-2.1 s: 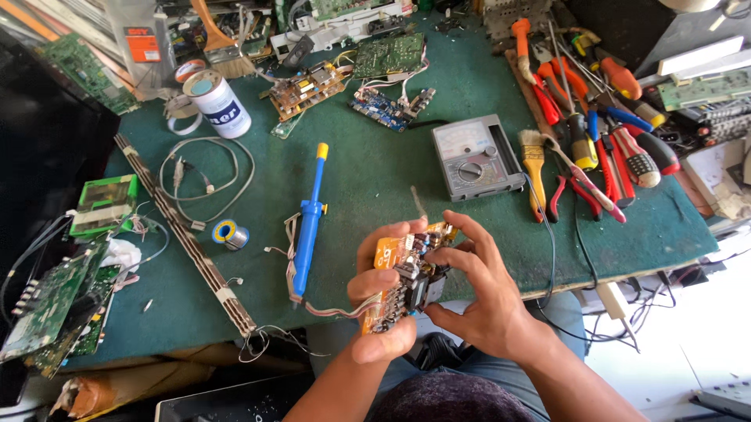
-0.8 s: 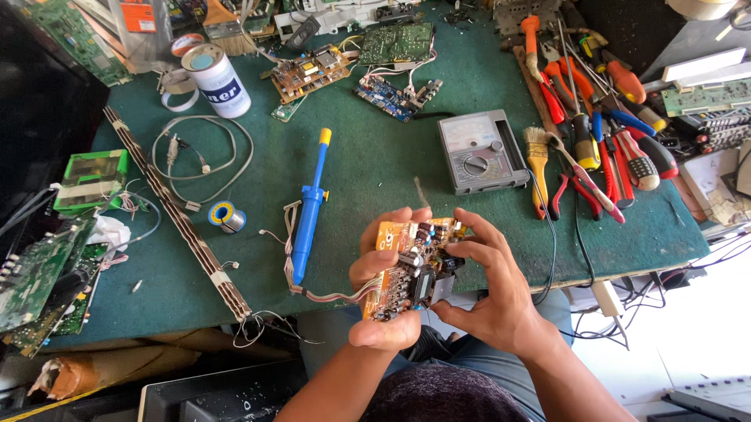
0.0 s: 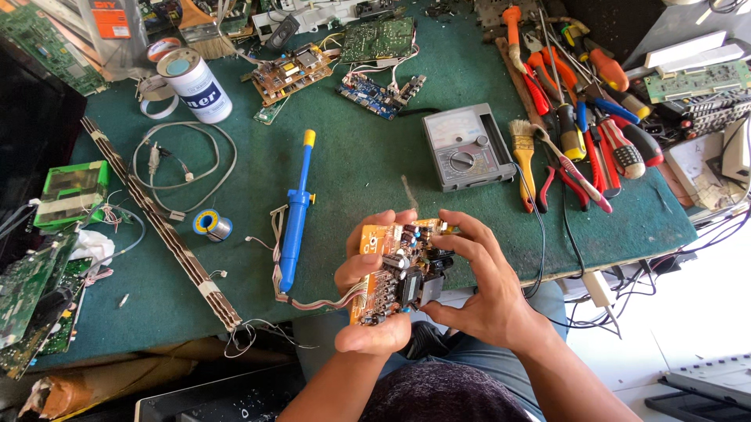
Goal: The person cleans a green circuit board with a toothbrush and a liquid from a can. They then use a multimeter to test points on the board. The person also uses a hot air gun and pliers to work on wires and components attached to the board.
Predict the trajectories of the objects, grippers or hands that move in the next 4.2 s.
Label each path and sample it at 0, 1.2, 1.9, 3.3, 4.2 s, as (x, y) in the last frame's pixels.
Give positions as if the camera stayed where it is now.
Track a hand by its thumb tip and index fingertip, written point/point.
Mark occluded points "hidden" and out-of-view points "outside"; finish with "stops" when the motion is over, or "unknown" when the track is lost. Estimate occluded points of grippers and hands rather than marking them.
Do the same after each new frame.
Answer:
green and orange circuit board with ribbon cable: (397, 271) (428, 231) (432, 224) (401, 242) (401, 242)
left hand: (336, 351)/(378, 270) (376, 225)/(358, 183) (411, 246)/(408, 218) (351, 271)/(348, 264) (350, 265)/(350, 255)
right hand: (421, 305)/(437, 245) (480, 268)/(414, 248) (492, 236)/(425, 251) (480, 272)/(485, 263) (585, 212)/(592, 204)

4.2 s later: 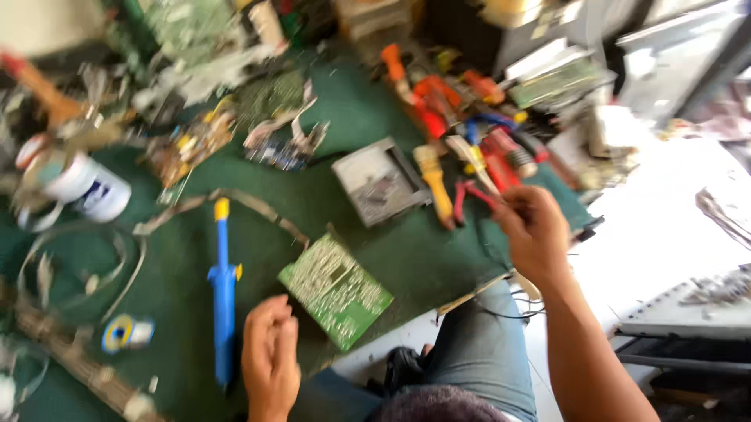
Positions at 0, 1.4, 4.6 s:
blue desoldering pump with yellow cap: (223, 293) (223, 293) outside
pink and white toothbrush: (480, 171) (512, 162) hidden
left hand: (290, 326)/(289, 314) (315, 332)/(283, 298) outside
right hand: (498, 214)/(502, 206) (506, 188)/(520, 162) outside

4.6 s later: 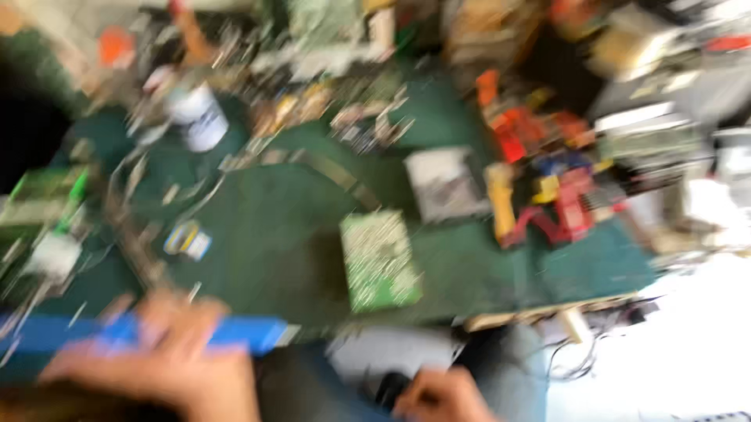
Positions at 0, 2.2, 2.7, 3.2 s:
blue desoldering pump with yellow cap: (123, 334) hidden (198, 324) (290, 309)
left hand: (81, 364)/(129, 308) (341, 338)/(324, 311) (218, 313)/(213, 307) (300, 300)/(294, 293)

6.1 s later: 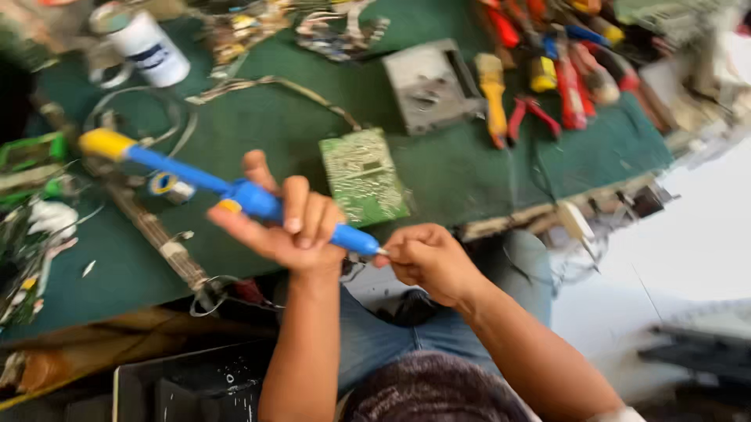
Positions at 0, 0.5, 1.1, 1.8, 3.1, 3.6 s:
blue desoldering pump with yellow cap: (244, 196) (239, 198) (229, 191) (231, 212) (237, 218) (230, 234)
left hand: (214, 219)/(253, 162) (216, 220)/(247, 152) (206, 210)/(236, 140) (186, 220)/(216, 171) (195, 227)/(227, 174) (191, 248)/(221, 194)
right hand: (389, 256)/(382, 268) (396, 247)/(391, 251) (384, 228)/(382, 238) (375, 249)/(369, 230) (380, 247)/(371, 245) (375, 266)/(369, 263)

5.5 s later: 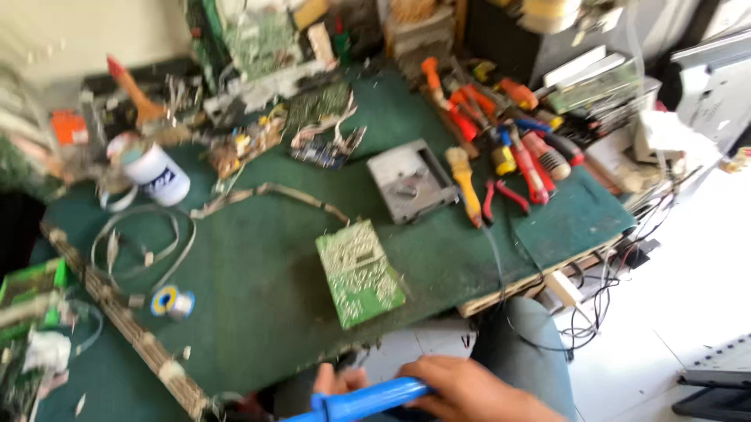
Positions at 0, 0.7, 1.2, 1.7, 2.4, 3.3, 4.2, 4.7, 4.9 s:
blue desoldering pump with yellow cap: (329, 410) hidden hidden hidden (316, 398) (311, 400) (322, 384) stops
blue-handled cutting pliers: (520, 124) (520, 124) (512, 194) (500, 290) (438, 369) (428, 376) stops
right hand: (406, 408)/(396, 385) (485, 200)/(458, 185) (521, 134)/(526, 126) (459, 311)/(499, 301) (425, 390)/(415, 357) (414, 397)/(407, 356) (408, 392)/(401, 351) (411, 386)/(407, 350) (415, 388)/(410, 353)

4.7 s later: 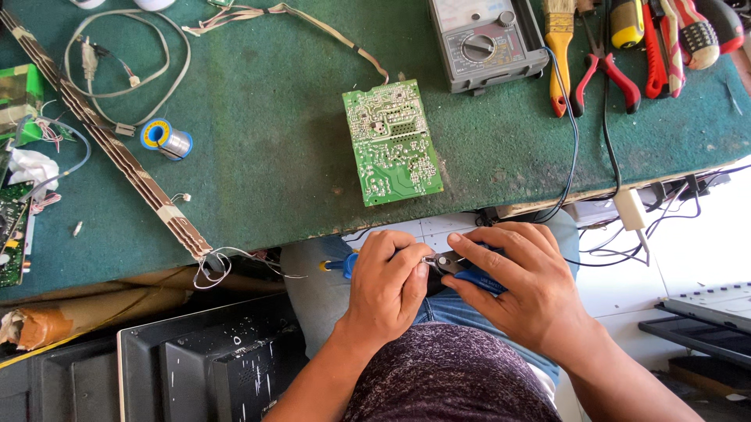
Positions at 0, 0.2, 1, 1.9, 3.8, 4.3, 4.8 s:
blue desoldering pump with yellow cap: (351, 266) (350, 266) (354, 270) (359, 275) hidden (364, 285) (425, 319)
blue-handled cutting pliers: (469, 272) (470, 272) (474, 269) (481, 270) (695, 79) (675, 82) (675, 82)
right hand: (448, 283)/(455, 247) (452, 285)/(456, 250) (454, 282)/(456, 247) (462, 285)/(462, 249) (639, 99)/(685, 58) (502, 277)/(503, 268) (440, 323)/(441, 327)

